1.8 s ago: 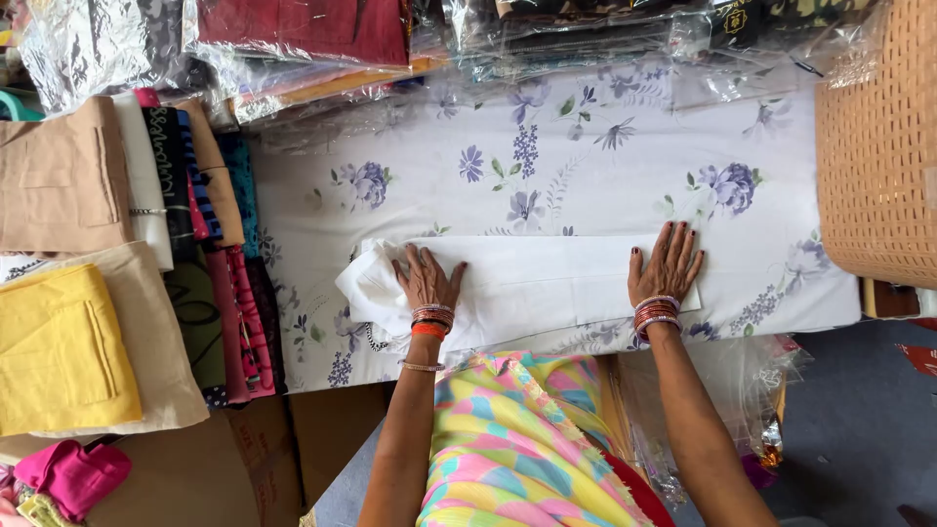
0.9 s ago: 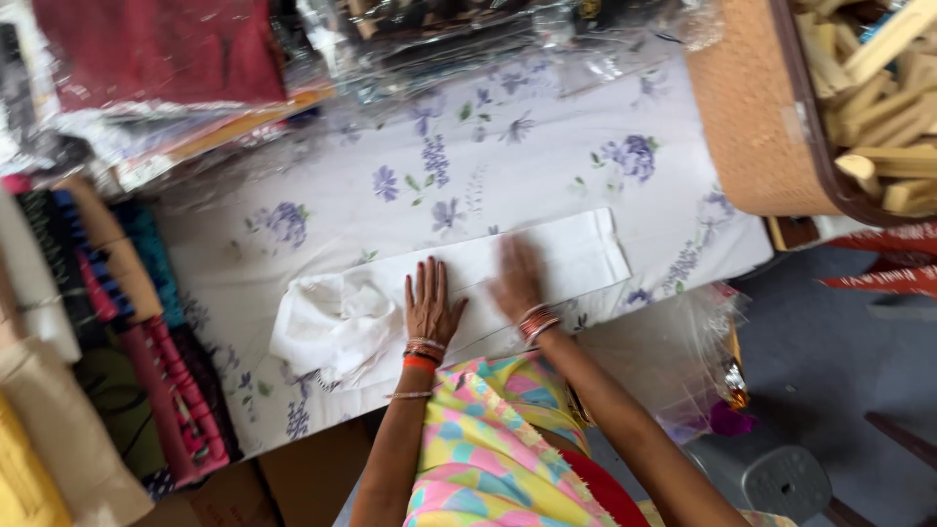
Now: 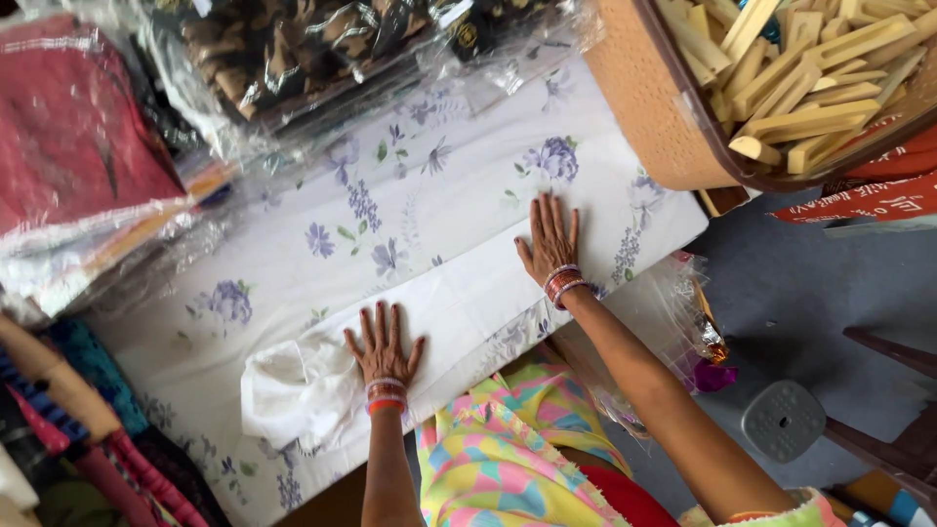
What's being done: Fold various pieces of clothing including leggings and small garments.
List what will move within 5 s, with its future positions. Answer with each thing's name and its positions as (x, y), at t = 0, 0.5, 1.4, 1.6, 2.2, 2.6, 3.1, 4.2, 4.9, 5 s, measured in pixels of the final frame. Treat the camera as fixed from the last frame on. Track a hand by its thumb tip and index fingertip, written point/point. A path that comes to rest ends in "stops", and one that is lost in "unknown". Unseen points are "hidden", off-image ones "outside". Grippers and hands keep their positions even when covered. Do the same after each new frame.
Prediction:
white drawstring pants: (425, 319) (425, 319) (425, 319) (425, 319) (422, 323) (416, 322) (420, 324) (401, 314) (409, 340) (410, 335)
left hand: (422, 338)/(393, 304) (429, 388)/(408, 357) (424, 436)/(408, 406) (412, 454)/(394, 427) (375, 422)/(358, 409) (346, 439)/(318, 448) (335, 435)/(312, 448) (278, 400)/(261, 407) (333, 437)/(308, 440) (373, 407)/(361, 397)
right hand: (517, 244)/(533, 202) (452, 318)/(453, 274) (405, 367)/(389, 333) (417, 369)/(394, 341) (455, 374)/(429, 363) (427, 381)/(416, 362) (443, 398)/(417, 366) (423, 350)/(413, 338) (351, 369)/(329, 364) (323, 362)/(304, 360)

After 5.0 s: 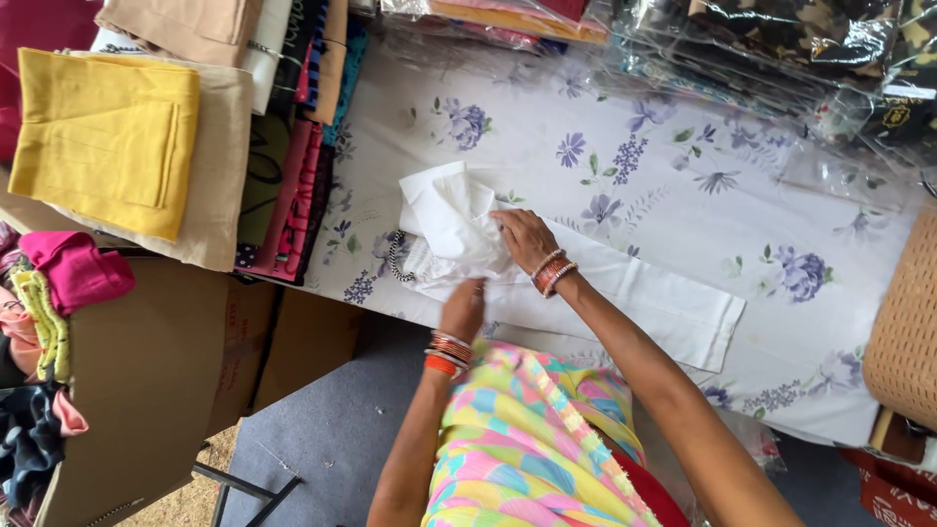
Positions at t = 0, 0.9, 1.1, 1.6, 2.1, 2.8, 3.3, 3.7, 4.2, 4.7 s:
white drawstring pants: (549, 281) (554, 273) (547, 278) (548, 273) (560, 269) (575, 280) stops
left hand: (481, 296)/(484, 281) (461, 293)/(442, 292) (462, 293)/(444, 296) (462, 291)/(445, 296) (516, 308)/(508, 293) (548, 244)/(517, 206) (567, 254)/(545, 217) (546, 266)/(546, 222) (555, 266)/(551, 222) (456, 325)/(463, 283)
right hand: (503, 231)/(493, 215) (515, 232)/(498, 208) (498, 222)/(490, 212) (477, 196)/(465, 160) (527, 291)/(534, 253) (700, 294)/(741, 269) (584, 287)/(623, 258) (698, 311)/(740, 295) (723, 313)/(765, 295) (722, 307)/(765, 290)

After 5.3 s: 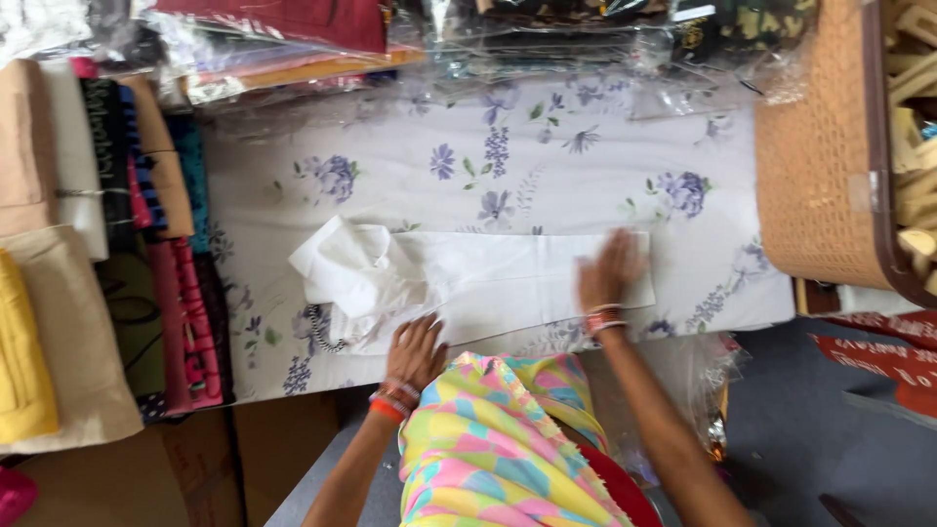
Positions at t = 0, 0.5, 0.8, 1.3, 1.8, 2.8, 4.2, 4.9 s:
left hand: (445, 346)/(439, 322) (477, 291)/(466, 252) (484, 287)/(471, 250) (299, 258)/(283, 269) (345, 233)/(336, 226) (353, 330)/(327, 320) (355, 337)/(324, 329) (366, 345)/(335, 335)
right hand: (578, 260)/(619, 230) (610, 259)/(637, 228) (634, 252)/(662, 220) (631, 246)/(661, 215) (627, 247)/(661, 218) (693, 295)/(644, 277) (649, 280)/(660, 276) (637, 281)/(657, 279)

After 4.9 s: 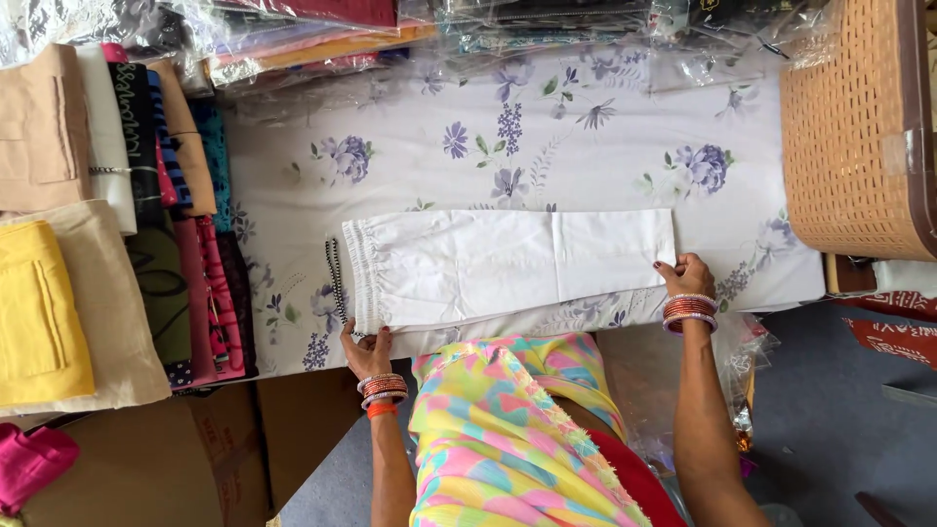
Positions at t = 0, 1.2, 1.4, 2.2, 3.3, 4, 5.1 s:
left hand: (385, 329)/(355, 319) (417, 339)/(416, 323) (408, 334)/(417, 324) (405, 344)/(411, 334) (423, 234)/(406, 203) (457, 249)/(435, 213) (474, 302)/(460, 261)
right hand: (655, 267)/(675, 265) (615, 265)/(645, 231) (615, 265)/(645, 230) (616, 264)/(646, 230) (620, 224)/(652, 192) (498, 259)/(509, 215) (494, 284)/(501, 241)

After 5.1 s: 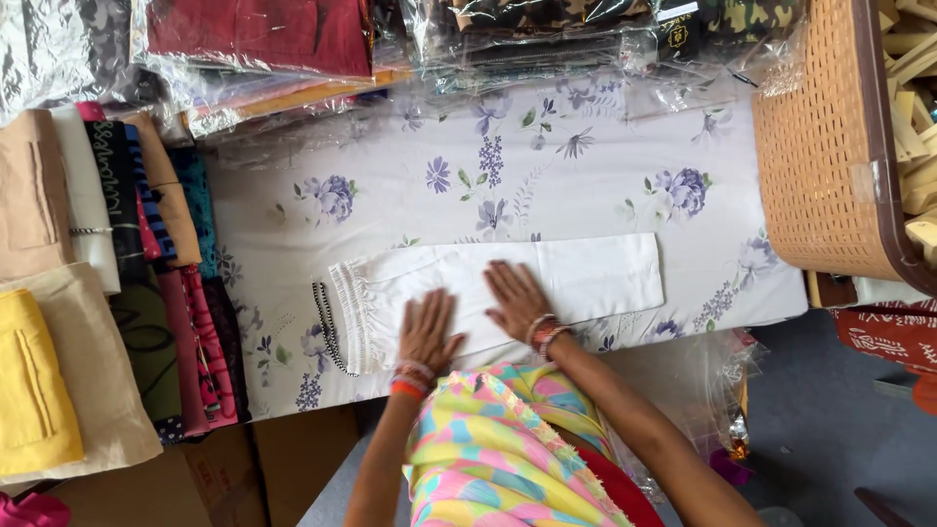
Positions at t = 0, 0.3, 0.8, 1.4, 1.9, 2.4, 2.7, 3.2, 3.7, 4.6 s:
white drawstring pants: (495, 293) (495, 293) (495, 293) (496, 286) (510, 299) (497, 281) (507, 271) stops
left hand: (466, 336)/(449, 296) (425, 352)/(407, 318) (412, 372)/(404, 345) (361, 325)/(361, 318) (340, 333)/(334, 319) (347, 259)/(347, 252) (361, 251)/(360, 232) (461, 288)/(436, 254) (433, 291)/(404, 264) (401, 254)/(382, 223)
right hand: (485, 315)/(489, 271) (624, 269)/(650, 235) (620, 272)/(650, 239) (543, 330)/(539, 280) (663, 284)/(665, 266) (637, 227)/(648, 231) (640, 231)/(658, 221) (531, 269)/(546, 226) (617, 231)/(648, 199) (631, 204)/(663, 173)

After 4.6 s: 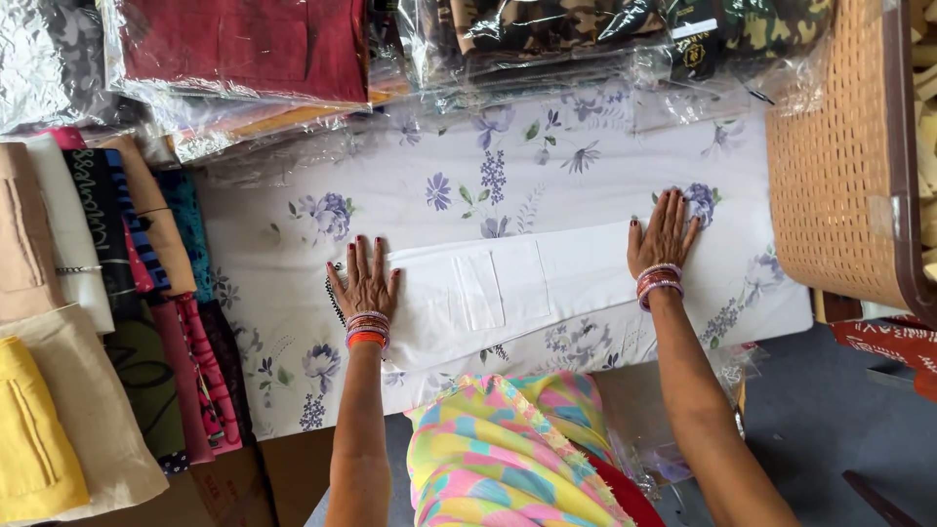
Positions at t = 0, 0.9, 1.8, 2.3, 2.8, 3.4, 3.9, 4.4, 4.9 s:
white drawstring pants: (505, 285) (505, 285) (505, 285) (505, 285) (502, 282) (482, 250) (493, 250) (492, 292) (495, 292)
left hand: (396, 270)/(376, 238) (419, 341)/(397, 310) (401, 267)/(376, 235) (397, 267)/(377, 232) (387, 315)/(381, 298) (323, 279)/(334, 272) (361, 327)/(368, 322) (362, 371)/(370, 363) (477, 289)/(465, 254)
right hand: (635, 223)/(670, 192) (631, 262)/(654, 230) (587, 233)/(614, 198) (616, 220)/(643, 185) (604, 247)/(604, 197) (644, 188)/(643, 186) (662, 240)/(653, 226) (667, 302)/(651, 289) (481, 309)/(493, 266)

